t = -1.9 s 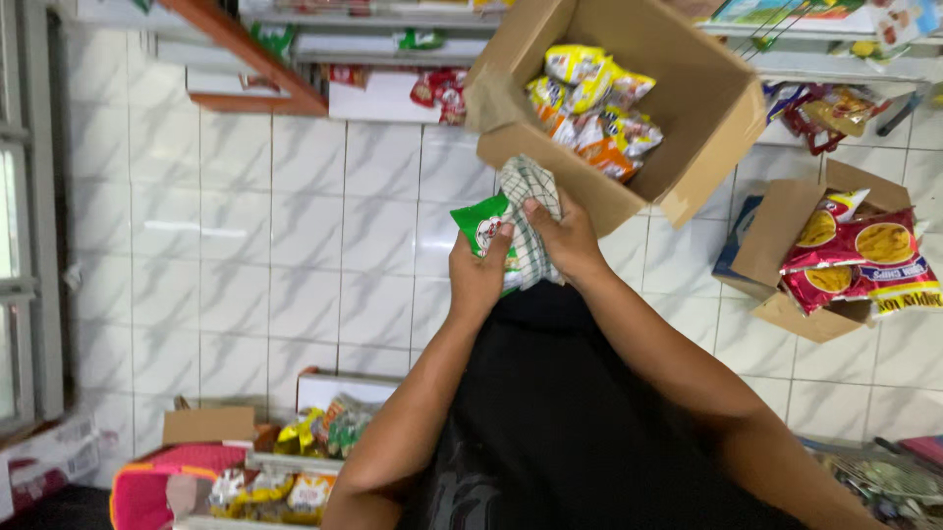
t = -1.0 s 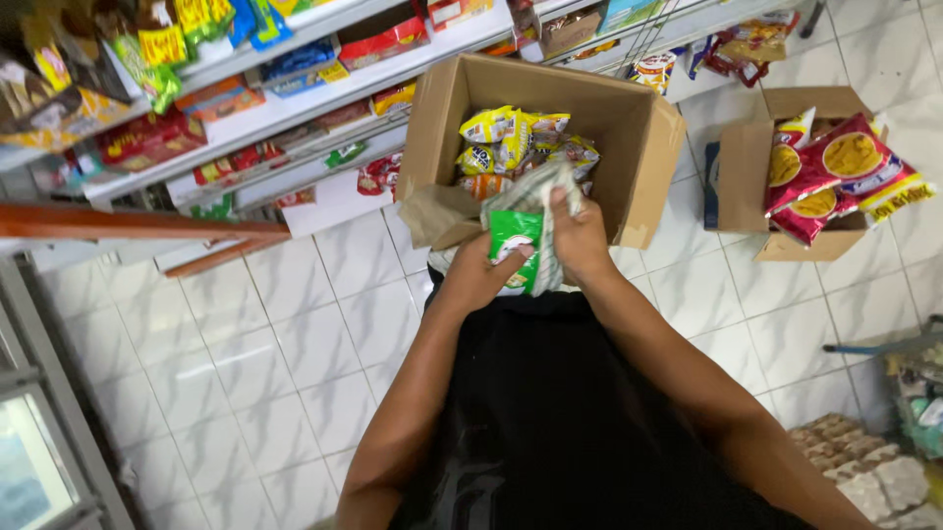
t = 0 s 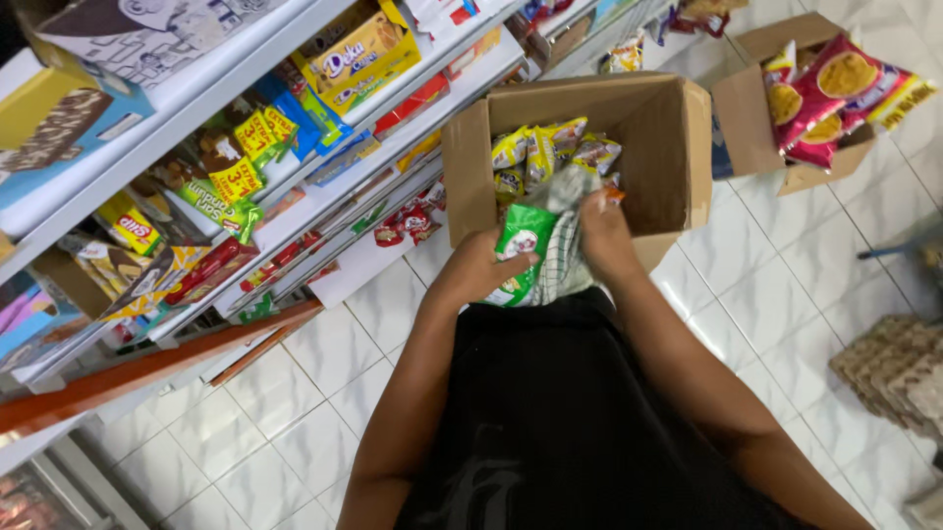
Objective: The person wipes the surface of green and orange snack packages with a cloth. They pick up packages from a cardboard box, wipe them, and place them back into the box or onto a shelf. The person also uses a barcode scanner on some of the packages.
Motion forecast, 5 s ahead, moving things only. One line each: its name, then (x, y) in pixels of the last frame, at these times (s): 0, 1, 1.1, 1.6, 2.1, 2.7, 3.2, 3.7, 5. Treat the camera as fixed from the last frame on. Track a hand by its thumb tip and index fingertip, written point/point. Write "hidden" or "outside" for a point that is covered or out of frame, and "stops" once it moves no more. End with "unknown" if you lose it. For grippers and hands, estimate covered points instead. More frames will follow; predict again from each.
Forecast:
green snack bag: (520, 250) (483, 235) (494, 241) (424, 227) (469, 216) (447, 207) (498, 325) (382, 475) outside
white checkered cloth: (564, 233) (592, 320) (592, 338) (537, 260) stops
brown rag: (514, 247) (514, 247) (514, 242) (518, 219) (535, 216) (520, 223) (538, 196) outside outside
left hand: (531, 258)/(521, 242) (482, 233)/(474, 222) (492, 236)/(484, 226) (429, 228)/(420, 226) (466, 211)/(455, 211) (447, 219)/(439, 215) (448, 285)/(464, 280) (333, 452)/(338, 426) outside
right hand: (584, 193)/(563, 213) (641, 362)/(648, 367) (644, 366)/(662, 371) (519, 234)/(518, 207) (515, 224)/(507, 196) (514, 222)/(498, 209) (526, 158)/(513, 164) (321, 411)/(322, 412) outside

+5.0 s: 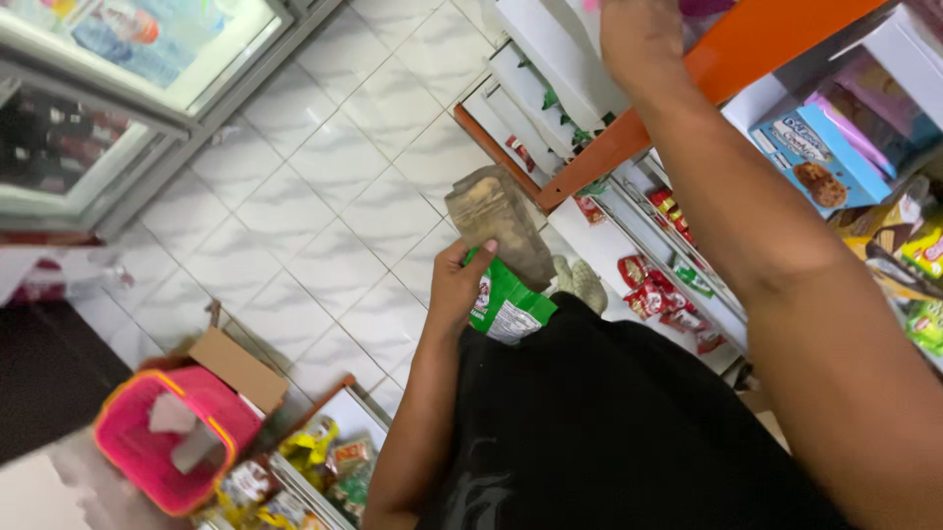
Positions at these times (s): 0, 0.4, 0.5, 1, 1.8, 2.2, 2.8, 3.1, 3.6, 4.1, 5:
green snack bag: (507, 302) (536, 304) (548, 313) (613, 493) outside outside outside outside outside outside outside
brown rag: (498, 224) (596, 240) (634, 273) outside outside outside outside outside outside outside outside
pink spray bottle: (693, 9) (825, 261) (817, 347) outside outside outside outside outside outside outside outside
left hand: (491, 247)/(498, 240) (552, 231)/(557, 240) (575, 250)/(583, 252) (685, 487)/(678, 477) outside outside outside outside outside outside outside
right hand: (614, 10)/(611, 3) (740, 219)/(783, 180) (744, 292)/(778, 261) outside outside outside outside outside outside outside outside

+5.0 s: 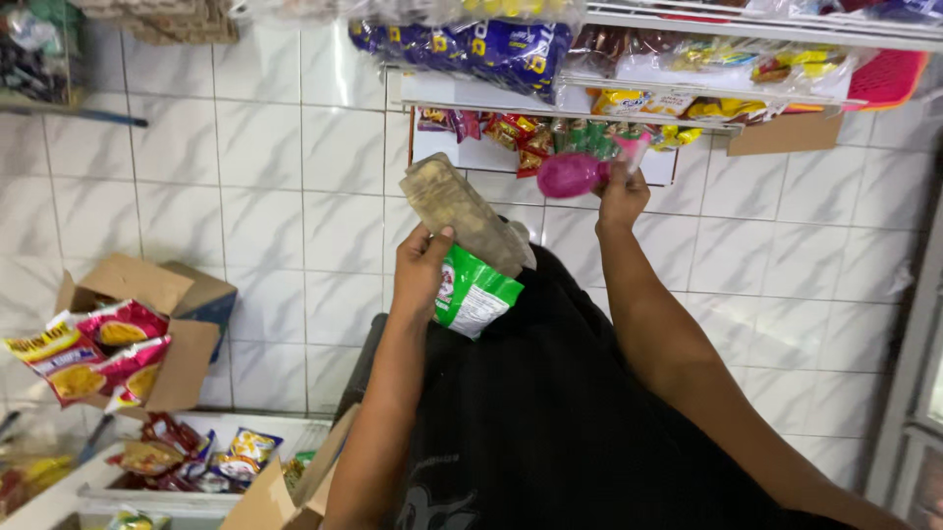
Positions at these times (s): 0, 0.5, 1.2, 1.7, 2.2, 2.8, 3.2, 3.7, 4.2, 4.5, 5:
green snack bag: (471, 291) (509, 300) (556, 278) (586, 285) (400, 307) (332, 362) (307, 330) (313, 344) (259, 297) (229, 263) (259, 285)
brown rag: (463, 215) (518, 224) (569, 199) (565, 185) (403, 304) (305, 316) (223, 289) (225, 338) (197, 267) (137, 299) (193, 245)
pink spray bottle: (585, 169) (582, 136) (662, 68) (662, 68) (662, 68) hidden hidden hidden hidden hidden hidden
left hand: (451, 229)/(460, 217) (506, 238)/(515, 233) (559, 210)/(566, 202) (529, 247)/(537, 237) (370, 340)/(386, 324) (350, 340)/(331, 369) (323, 319)/(320, 329) (306, 328)/(309, 329) (260, 268)/(257, 276) (220, 241)/(229, 254) (272, 249)/(274, 248)
right hand: (620, 154)/(612, 159) (595, 154)/(586, 144) (608, 178)/(582, 185) (558, 169)/(545, 163) (454, 296)/(413, 296) (311, 322)/(313, 317) (207, 284)/(218, 298) (265, 299)/(252, 331) (184, 268)/(177, 318) (94, 288)/(132, 324) (126, 252)/(148, 293)

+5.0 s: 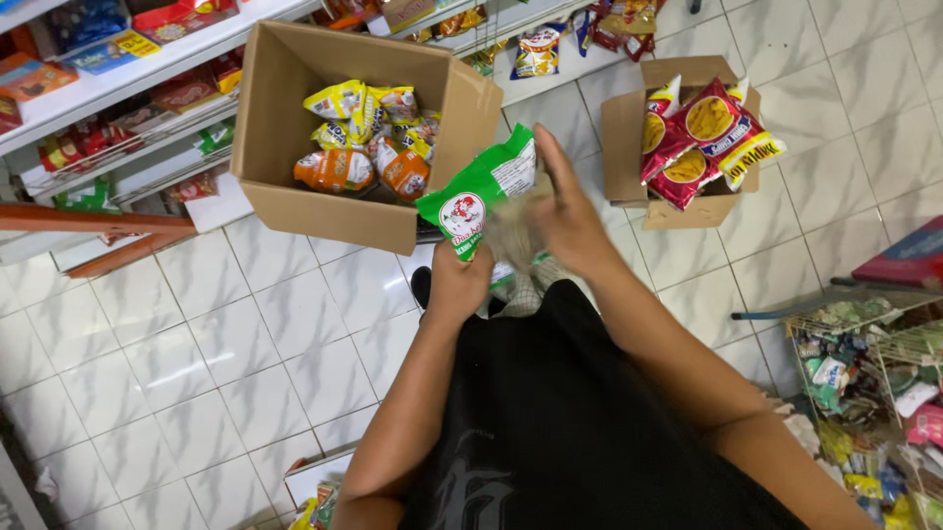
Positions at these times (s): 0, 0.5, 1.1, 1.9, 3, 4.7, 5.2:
green snack bag: (477, 196) (451, 192) (420, 213) (332, 256) (63, 280) (332, 192) (396, 260)
brown rag: (514, 228) (507, 245) (515, 227) (374, 213) (64, 331) (274, 282) (308, 180)
left hand: (487, 240)/(491, 238) (458, 220)/(460, 205) (380, 230)/(402, 206) (223, 351)/(281, 266) (40, 335)/(90, 269) (390, 219)/(372, 178) (376, 208)/(414, 194)
right hand: (550, 192)/(545, 129) (499, 235)/(499, 182) (546, 218)/(525, 206) (371, 213)/(369, 200) (56, 320)/(83, 233) (276, 252)/(261, 158) (312, 157)/(321, 156)

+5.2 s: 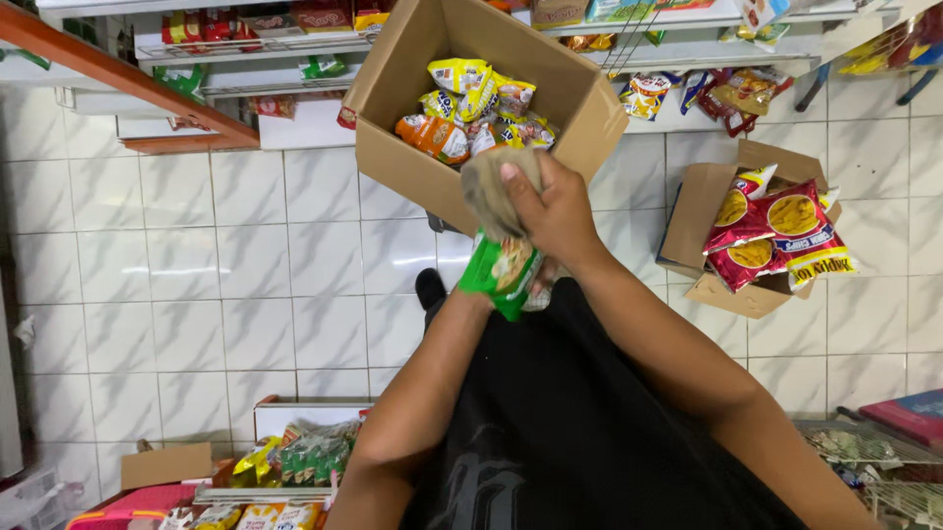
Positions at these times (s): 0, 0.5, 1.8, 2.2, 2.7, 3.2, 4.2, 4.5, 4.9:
green snack bag: (502, 269) (537, 209) (358, 245) (288, 247) (195, 271) (216, 279) (201, 285) (156, 297) (150, 304)
white checkered cloth: (539, 296) (539, 296) (539, 296) (414, 312) (379, 303) (366, 314) (234, 282) (234, 283) (212, 307)
brown rag: (498, 188) (625, 134) (485, 224) (461, 223) stops
left hand: (502, 217)/(536, 212) (524, 196)/(523, 179) (330, 246)/(331, 229) (254, 247)/(269, 226) (163, 265)/(177, 238) (190, 276)/(204, 261) (217, 296)/(219, 267) (175, 318)/(186, 279) (165, 332)/(186, 290)
right hand: (510, 168)/(507, 166) (669, 115)/(642, 105) (503, 217)/(508, 194) (445, 296)/(452, 290) (431, 268)/(445, 277) (438, 285)/(446, 295) (339, 236)/(341, 254) (327, 267)/(331, 279) (309, 269)/(317, 268)

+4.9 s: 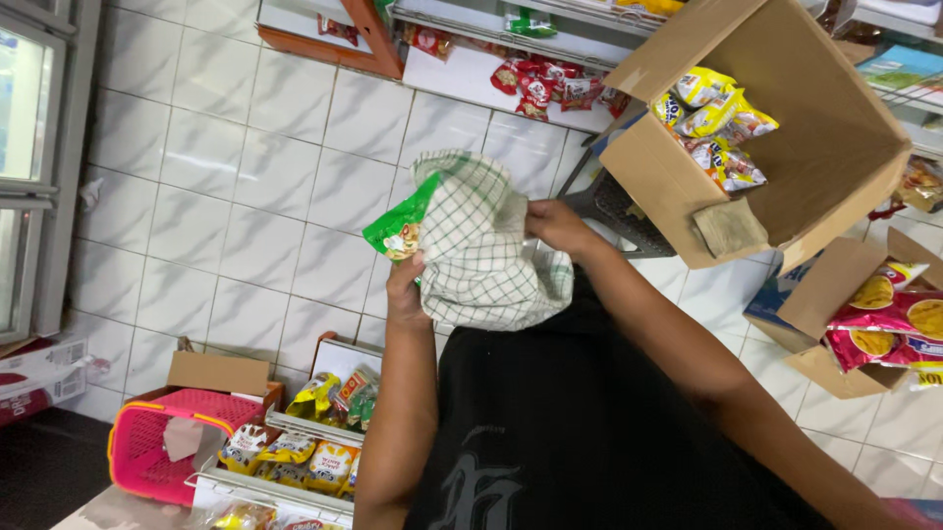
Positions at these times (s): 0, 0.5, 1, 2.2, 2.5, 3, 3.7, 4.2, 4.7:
green snack bag: (404, 225) (540, 238) (522, 251) (431, 205) (534, 229) (700, 342) (766, 360) (764, 382) (745, 367)
white checkered cloth: (486, 247) (568, 223) (627, 230) (620, 221) (666, 236) (731, 285) (815, 310) (813, 330) (784, 304)
left hand: (423, 260)/(434, 218) (540, 266)/(539, 225) (520, 256)/(519, 232) (414, 203)/(412, 175) (525, 224)/(523, 200) (714, 319)/(715, 312) (781, 354)/(772, 324) (793, 317)/(788, 312) (754, 272)/(753, 280)
right hand: (519, 224)/(517, 224) (604, 166)/(592, 153) (698, 159)/(706, 154) (677, 218)/(701, 216) (715, 268)/(745, 255) (721, 289)/(738, 271) (816, 312)/(798, 310) (810, 325)/(798, 327) (809, 303)/(777, 308)

